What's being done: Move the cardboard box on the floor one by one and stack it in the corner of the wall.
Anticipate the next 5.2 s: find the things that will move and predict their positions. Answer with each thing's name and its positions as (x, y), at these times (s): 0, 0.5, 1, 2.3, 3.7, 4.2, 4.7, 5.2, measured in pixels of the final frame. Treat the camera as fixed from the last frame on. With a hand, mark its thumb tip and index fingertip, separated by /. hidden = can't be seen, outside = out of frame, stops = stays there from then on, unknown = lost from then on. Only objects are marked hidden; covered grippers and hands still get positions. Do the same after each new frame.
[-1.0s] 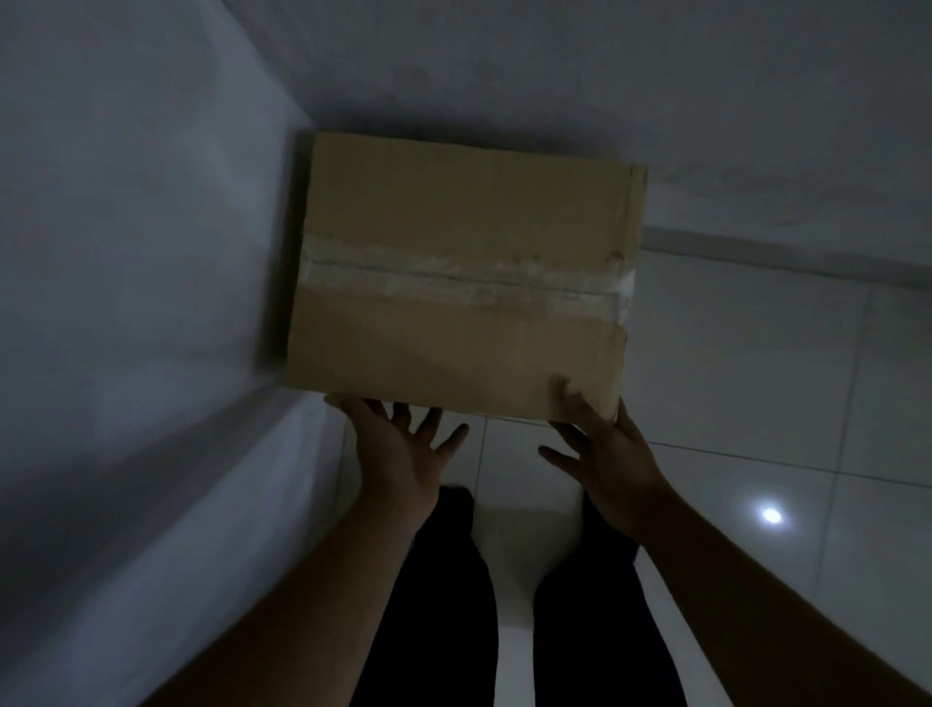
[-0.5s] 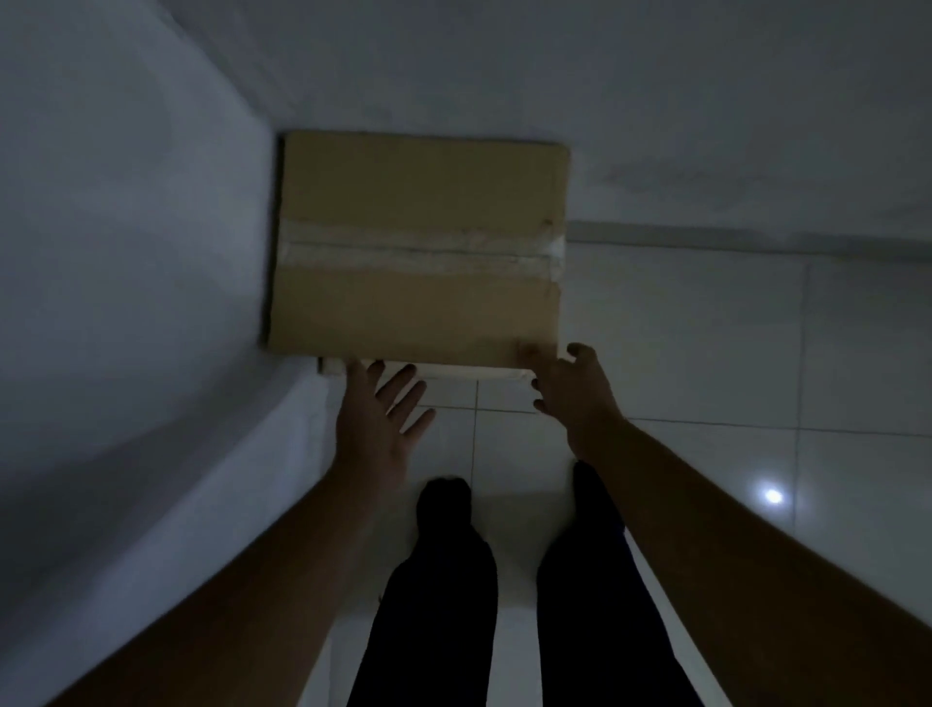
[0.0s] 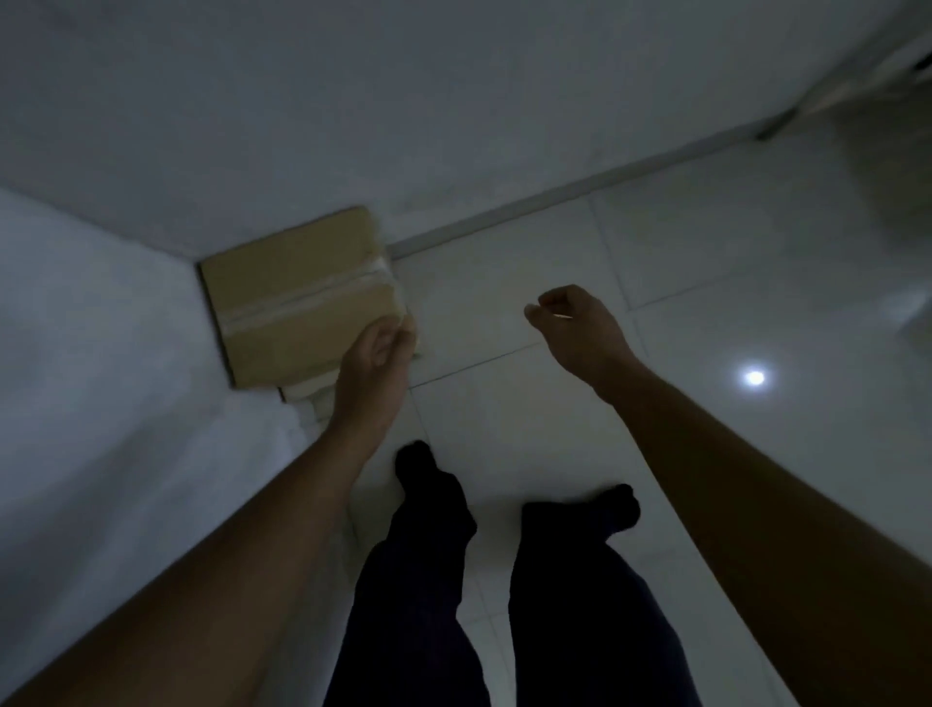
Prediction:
cardboard box with white label: hidden outside outside outside outside outside outside (817, 432)
left hand: (408, 324)/(405, 316) outside outside outside outside outside outside outside/(887, 630)
right hand: (528, 303)/(540, 298) outside outside outside outside outside outside outside

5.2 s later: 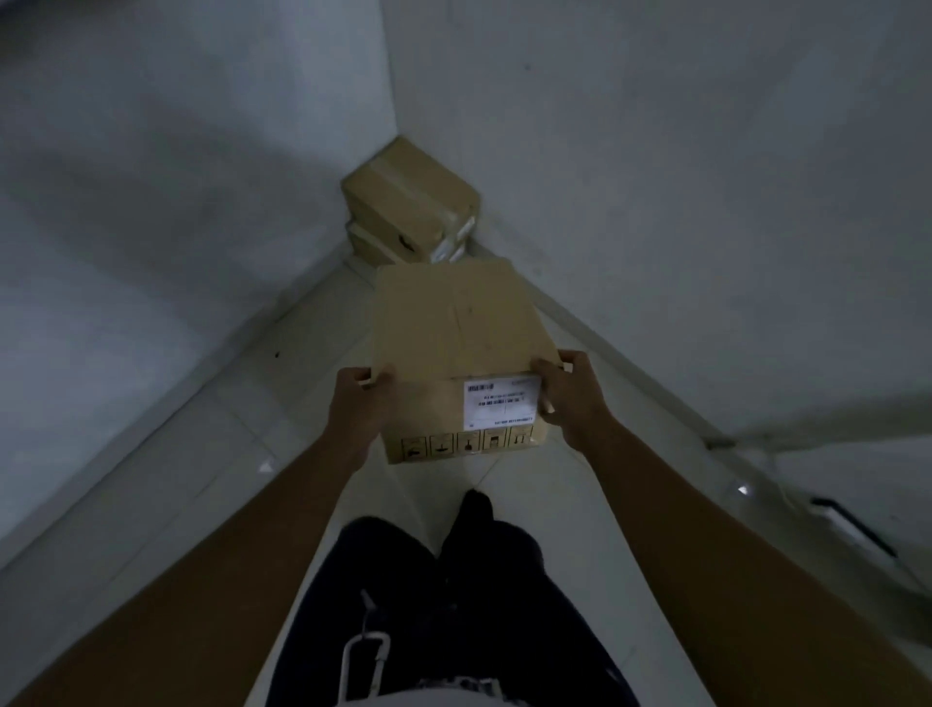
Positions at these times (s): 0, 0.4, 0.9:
cardboard box with white label: (459, 354) (418, 216) (407, 152)
left hand: (391, 361)/(377, 370) (362, 222)/(361, 240) (370, 175)/(374, 195)
right hand: (536, 353)/(549, 354) (484, 216)/(496, 218) (459, 156)/(462, 151)

